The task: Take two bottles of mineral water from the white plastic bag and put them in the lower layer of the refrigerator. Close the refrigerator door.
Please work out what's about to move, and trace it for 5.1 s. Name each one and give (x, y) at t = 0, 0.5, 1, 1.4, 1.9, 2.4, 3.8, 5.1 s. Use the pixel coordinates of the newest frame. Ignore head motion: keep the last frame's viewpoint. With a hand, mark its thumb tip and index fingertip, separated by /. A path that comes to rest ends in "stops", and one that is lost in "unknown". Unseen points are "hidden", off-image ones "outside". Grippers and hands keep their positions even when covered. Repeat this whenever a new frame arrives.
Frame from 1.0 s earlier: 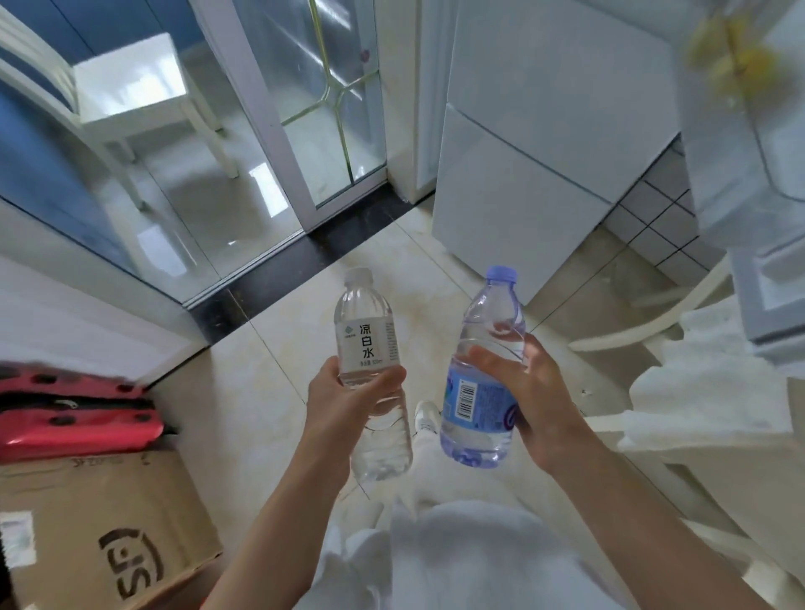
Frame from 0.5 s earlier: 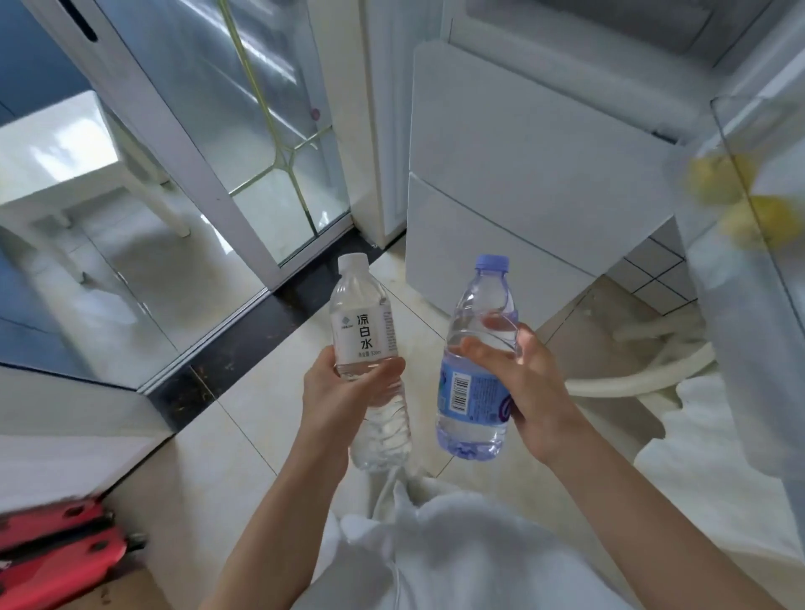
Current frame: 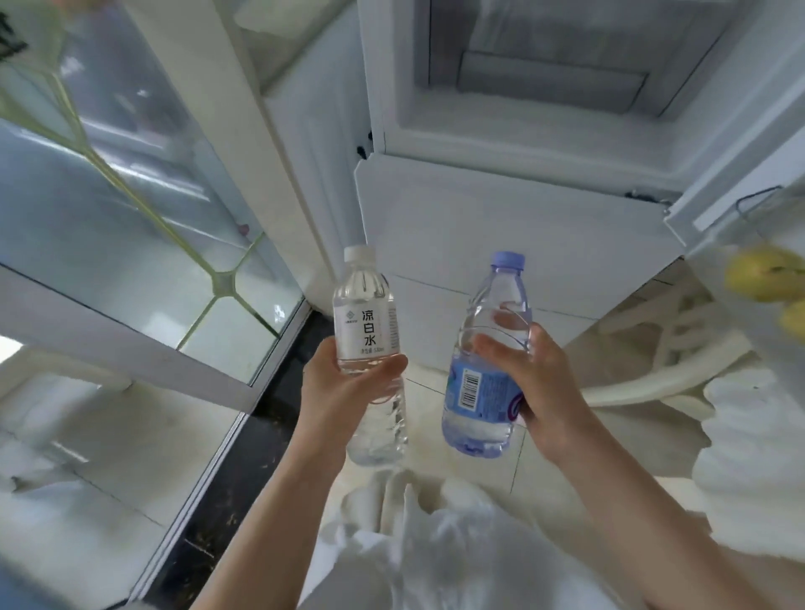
clear water bottle with white cap and label: (370, 356) (422, 145) outside outside outside outside outside outside
blue-capped Ganten water bottle: (489, 358) (531, 158) outside outside outside outside outside outside
left hand: (403, 365)/(377, 343) (452, 161)/(432, 142) outside outside outside outside (478, 7)/outside (682, 510)/(713, 525)
right hand: (470, 337)/(489, 317) (520, 140)/(544, 124) outside outside outside outside (547, 5)/outside outside

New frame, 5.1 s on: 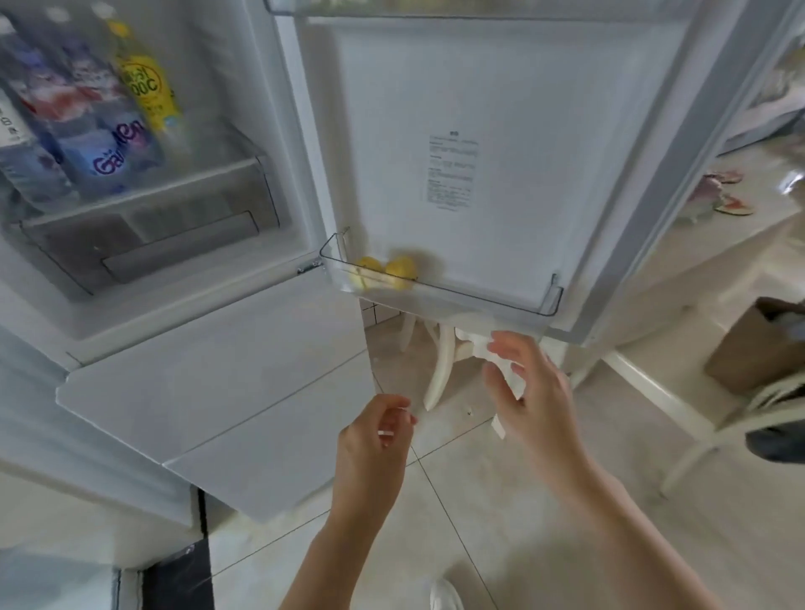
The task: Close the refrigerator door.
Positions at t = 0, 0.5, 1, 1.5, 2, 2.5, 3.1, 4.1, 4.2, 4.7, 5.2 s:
white upper refrigerator door: (503, 151) (503, 151) (539, 61) (533, 64) (540, 89) (430, 115) (146, 130) (48, 99) (51, 96) (83, 103) (89, 102)
left hand: (402, 416)/(414, 409) (530, 351)/(542, 341) (651, 261)/(609, 216) (663, 244)/(655, 183) (656, 284)/(617, 233) (530, 385)/(481, 323) (36, 528)/(22, 433) outside outside outside outside
right hand: (487, 365)/(489, 340) (639, 291)/(644, 270) (729, 185)/(720, 163) (721, 153)/(708, 142) outside/(746, 126) (711, 208)/(657, 162) (98, 368)/(72, 234) outside outside outside outside

